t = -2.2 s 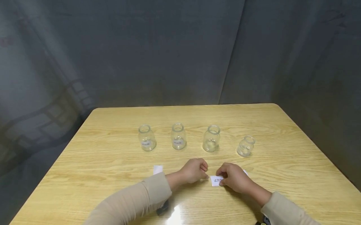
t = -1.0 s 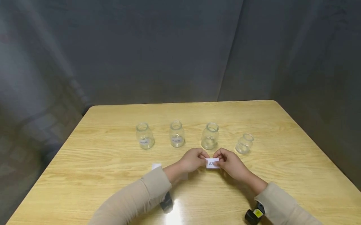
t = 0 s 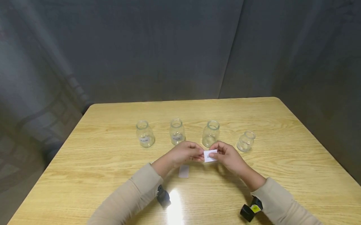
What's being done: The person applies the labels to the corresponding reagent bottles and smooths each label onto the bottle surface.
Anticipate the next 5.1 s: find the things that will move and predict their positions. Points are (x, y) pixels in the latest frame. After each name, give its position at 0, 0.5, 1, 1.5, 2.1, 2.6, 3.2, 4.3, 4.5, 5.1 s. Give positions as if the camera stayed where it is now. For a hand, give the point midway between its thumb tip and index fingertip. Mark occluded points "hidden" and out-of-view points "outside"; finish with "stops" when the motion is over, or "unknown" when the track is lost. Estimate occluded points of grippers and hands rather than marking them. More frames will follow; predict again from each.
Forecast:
white label with handwriting: (210, 156) (211, 157) (209, 160) (207, 157) (206, 158) (207, 160) (218, 158) (218, 157) (216, 157) (215, 150)
blank white label backing paper: hidden hidden hidden hidden hidden (203, 161) (204, 162) (214, 168) stops
left hand: (206, 154) (206, 156) (205, 158) (203, 157) (207, 160) (202, 159) (204, 162) (213, 158) (213, 157) (213, 151)
right hand: (212, 155) (212, 157) (211, 159) (213, 155) (208, 160) (209, 161) (221, 159) (222, 153) (219, 154) (220, 150)

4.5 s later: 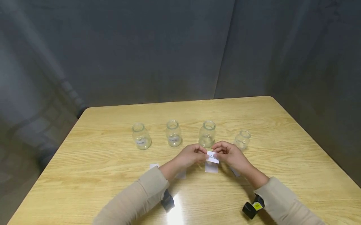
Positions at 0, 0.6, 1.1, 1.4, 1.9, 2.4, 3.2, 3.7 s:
white label with handwriting: (213, 157) (211, 150) (209, 147) (209, 145) (208, 143) stops
left hand: (210, 157) (209, 151) (208, 147) (207, 145) (206, 143) (205, 142) stops
right hand: (216, 153) (217, 150) (216, 146) (215, 144) (216, 143) (215, 139) stops

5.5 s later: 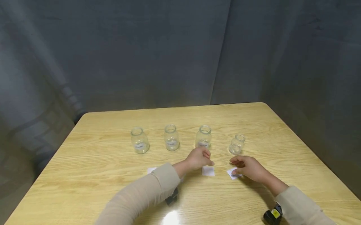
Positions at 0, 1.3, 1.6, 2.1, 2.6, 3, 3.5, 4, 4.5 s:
white label with handwriting: (234, 173) (233, 167) (230, 162) (227, 155) (226, 149) (225, 156) (225, 162) stops
left hand: (215, 162) (229, 168) (227, 162) (226, 154) (225, 155) (224, 152) (222, 158) (222, 161) (221, 159)
right hand: (234, 168) (237, 165) (235, 159) (231, 155) (231, 150) (228, 152) (227, 158) (226, 161) (225, 160)

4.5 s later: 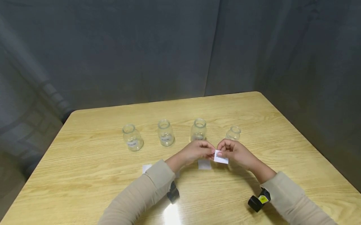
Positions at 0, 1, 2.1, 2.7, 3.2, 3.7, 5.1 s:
white label with handwriting: (221, 157) (217, 153) (217, 155) (217, 155) (230, 151) (230, 153) (231, 147)
blank white label backing paper: hidden hidden hidden (214, 156) (218, 158) (214, 175) (214, 175)
left hand: (217, 153) (216, 153) (217, 155) (214, 154) (217, 157) (225, 155) (231, 147)
right hand: (221, 155) (222, 150) (219, 156) (222, 157) (235, 150) (234, 149) (239, 147)

